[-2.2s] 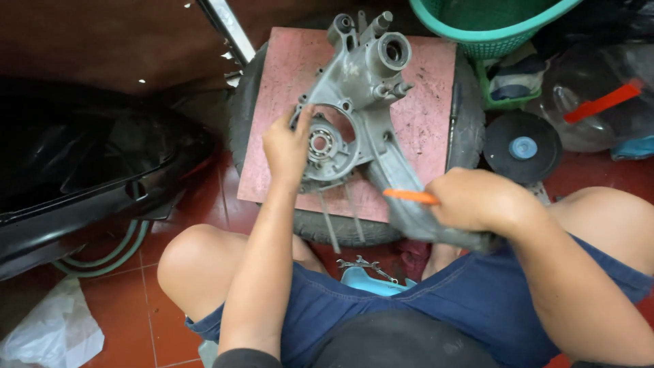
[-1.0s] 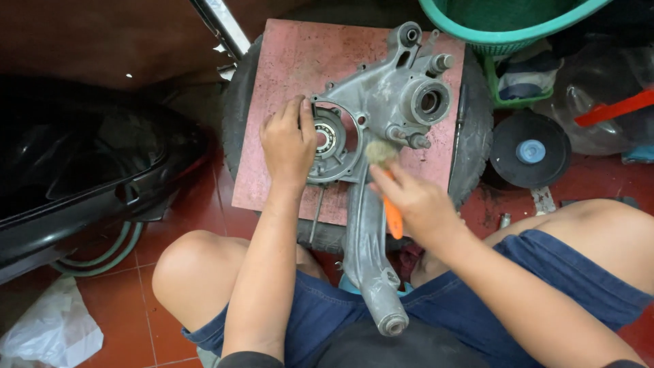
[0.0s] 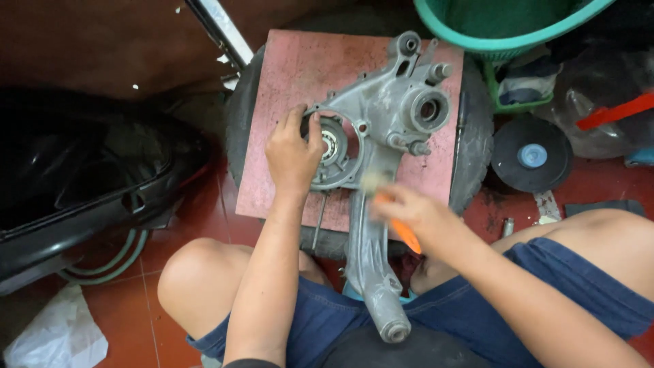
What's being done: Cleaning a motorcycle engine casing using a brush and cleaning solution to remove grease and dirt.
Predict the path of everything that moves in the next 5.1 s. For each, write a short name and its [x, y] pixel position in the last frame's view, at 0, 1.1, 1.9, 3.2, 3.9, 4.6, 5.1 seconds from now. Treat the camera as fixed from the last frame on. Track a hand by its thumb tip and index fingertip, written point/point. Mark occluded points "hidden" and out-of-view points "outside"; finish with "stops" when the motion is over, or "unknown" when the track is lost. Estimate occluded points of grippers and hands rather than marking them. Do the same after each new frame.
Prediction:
grey metal engine casing: [378, 153] [372, 146] [377, 152] [374, 154] [371, 146] [367, 146] [371, 141]
orange-handled paint brush: [392, 215] [396, 195] [398, 211] [397, 232] [391, 218] [387, 234] [397, 224]
left hand: [317, 116]/[306, 108] [331, 123]/[309, 103] [324, 124]/[310, 103] [315, 129]/[304, 107] [342, 190]/[345, 192] [343, 187]/[342, 189] [342, 187]/[347, 183]
right hand: [391, 225]/[374, 211] [376, 190]/[376, 179] [380, 213]/[374, 208] [384, 254]/[376, 244] [375, 232]/[365, 215] [373, 247]/[368, 234] [380, 244]/[370, 230]

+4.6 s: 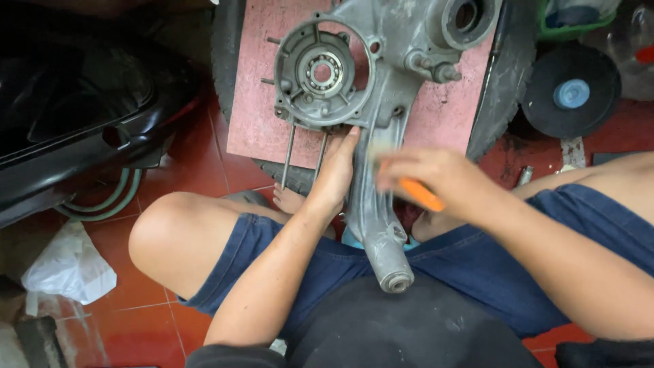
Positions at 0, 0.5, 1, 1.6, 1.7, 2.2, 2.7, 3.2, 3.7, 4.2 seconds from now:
orange-handled paint brush: [406, 182] [419, 170] [419, 161] [431, 158] [416, 161] [431, 157] [410, 162] [413, 197] [403, 160] [399, 172]
left hand: [358, 127]/[355, 133] [357, 128]/[361, 125] [362, 131]/[367, 127] [365, 132]/[372, 130] [365, 131]/[372, 129] [363, 130]/[369, 126] [366, 130]/[372, 125] [364, 127]/[371, 124] [362, 129]/[368, 126] [356, 128]/[361, 127]
right hand: [388, 195]/[383, 181] [397, 192]/[386, 176] [398, 173]/[390, 164] [397, 183]/[389, 171] [395, 185]/[388, 175] [404, 185]/[401, 172] [389, 191]/[388, 177] [399, 231]/[393, 216] [382, 183]/[386, 172] [378, 197]/[375, 185]

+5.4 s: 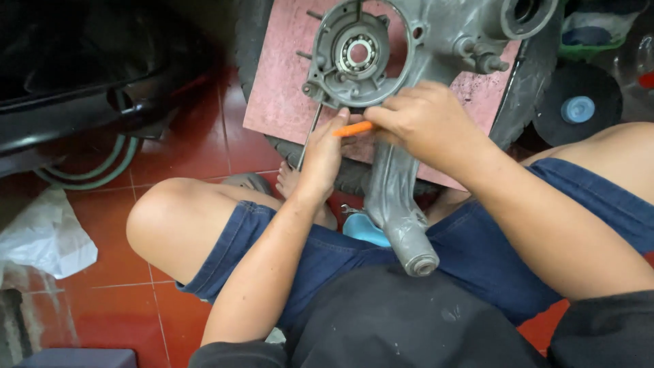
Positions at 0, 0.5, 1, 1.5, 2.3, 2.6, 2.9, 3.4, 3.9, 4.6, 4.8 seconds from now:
grey metal engine casing: [425, 65] [430, 72] [423, 75] [419, 66] [418, 73] [421, 67] [417, 69] [421, 72] [422, 69] [426, 31] [424, 57]
orange-handled paint brush: [363, 127] [372, 160] [392, 148] [415, 168] [439, 167] [446, 180] [435, 172] [448, 120] [427, 152] [380, 55] [367, 87]
left hand: [347, 110]/[362, 115] [352, 110]/[366, 116] [361, 113]/[371, 116] [371, 122]/[374, 120] [378, 133]/[372, 126] [397, 147]/[373, 123] [389, 131]/[372, 124] [387, 138]/[373, 131] [384, 137]/[378, 132] [374, 127]/[372, 121] [370, 127]/[372, 127]
right hand: [375, 134]/[378, 117] [377, 155]/[377, 150] [379, 161]/[374, 149] [398, 194]/[392, 188] [422, 198]/[413, 183] [427, 222]/[416, 203] [416, 205]/[409, 192] [432, 130]/[425, 112] [410, 176]/[399, 171] [362, 84]/[369, 71] [350, 108]/[357, 101]

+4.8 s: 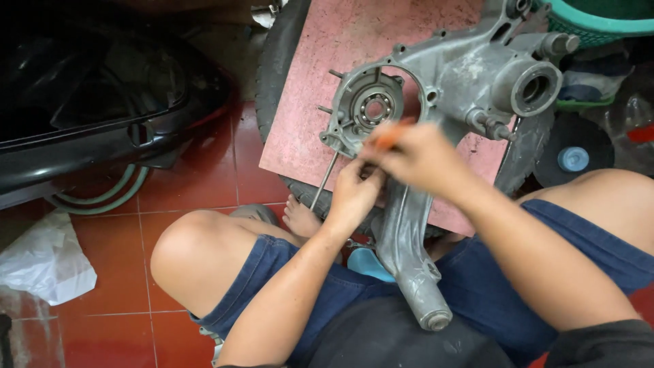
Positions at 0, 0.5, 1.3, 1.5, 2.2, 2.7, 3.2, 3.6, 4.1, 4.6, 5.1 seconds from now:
grey metal engine casing: [441, 118] [445, 117] [446, 115] [440, 130] [435, 125] [439, 130] [437, 132] [437, 131] [443, 111] [446, 109] [442, 98]
orange-handled paint brush: [385, 140] [382, 128] [413, 133] [395, 160] [357, 187] [354, 185] [388, 200] [379, 200] [394, 144] [383, 133] [411, 125]
left hand: [382, 171]/[383, 169] [387, 170]/[386, 169] [371, 174]/[373, 178] [317, 143]/[319, 133] [301, 126]/[315, 121] [302, 126]/[320, 122] [316, 126]/[324, 120] [317, 126]/[324, 121] [331, 126]/[326, 122] stops
right hand: [367, 158]/[374, 152] [360, 139]/[359, 132] [381, 136]/[379, 129] [374, 162]/[373, 157] [346, 179]/[342, 173] [348, 175]/[338, 169] [378, 195]/[375, 185] [370, 192]/[365, 186] [377, 140]/[365, 136] [368, 129]/[353, 122] [395, 136]/[403, 117]

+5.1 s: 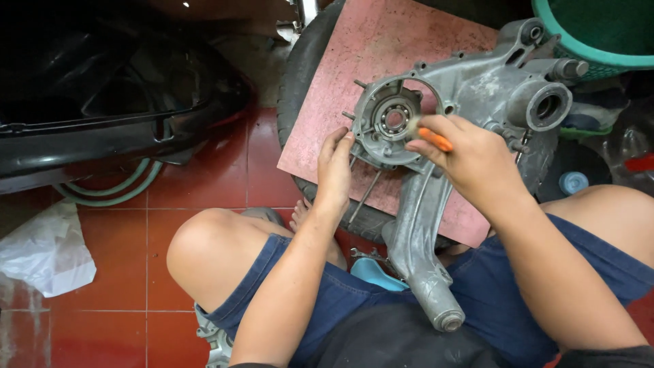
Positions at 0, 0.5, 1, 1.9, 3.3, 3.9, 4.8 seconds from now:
orange-handled paint brush: [429, 135] [409, 123] [420, 117] [424, 109] [408, 131] [418, 114] [412, 152]
right hand: [414, 143]/[422, 126] [396, 136]/[398, 120] [414, 114]/[413, 105] [417, 106]/[414, 98] [398, 129]/[396, 118] [407, 117]/[409, 96] [407, 156]/[404, 148]

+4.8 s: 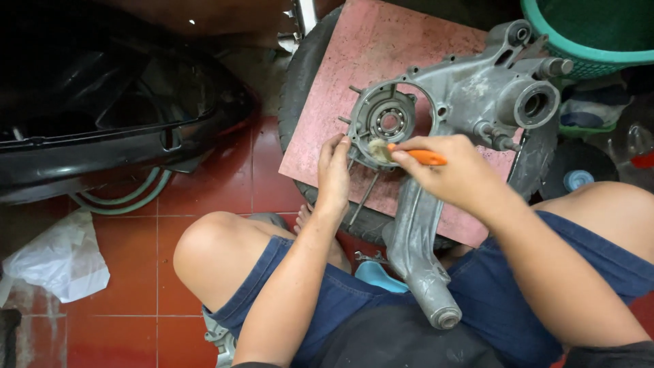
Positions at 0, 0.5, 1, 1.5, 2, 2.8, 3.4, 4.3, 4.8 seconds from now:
grey metal engine casing: [448, 127] [449, 123] [449, 124] [449, 129] [481, 124] [508, 130] [498, 132] [416, 129] [424, 111]
orange-handled paint brush: [407, 154] [420, 159] [415, 161] [428, 163] [481, 150] [477, 131] [448, 128] [413, 103] [448, 67]
left hand: [347, 138]/[343, 134] [345, 137]/[342, 133] [359, 132]/[341, 134] [379, 134]/[345, 137] [403, 152]/[366, 146] [377, 109]/[358, 116] [409, 129]/[401, 142] [421, 157]/[397, 151] [451, 172]/[441, 140]
right hand: [402, 158]/[399, 151] [413, 170]/[403, 164] [411, 173]/[402, 167] [419, 173]/[417, 166] [469, 141]/[460, 140] [456, 110]/[449, 103] [433, 111]/[449, 114] [395, 110]/[405, 105] [435, 76]/[430, 68]

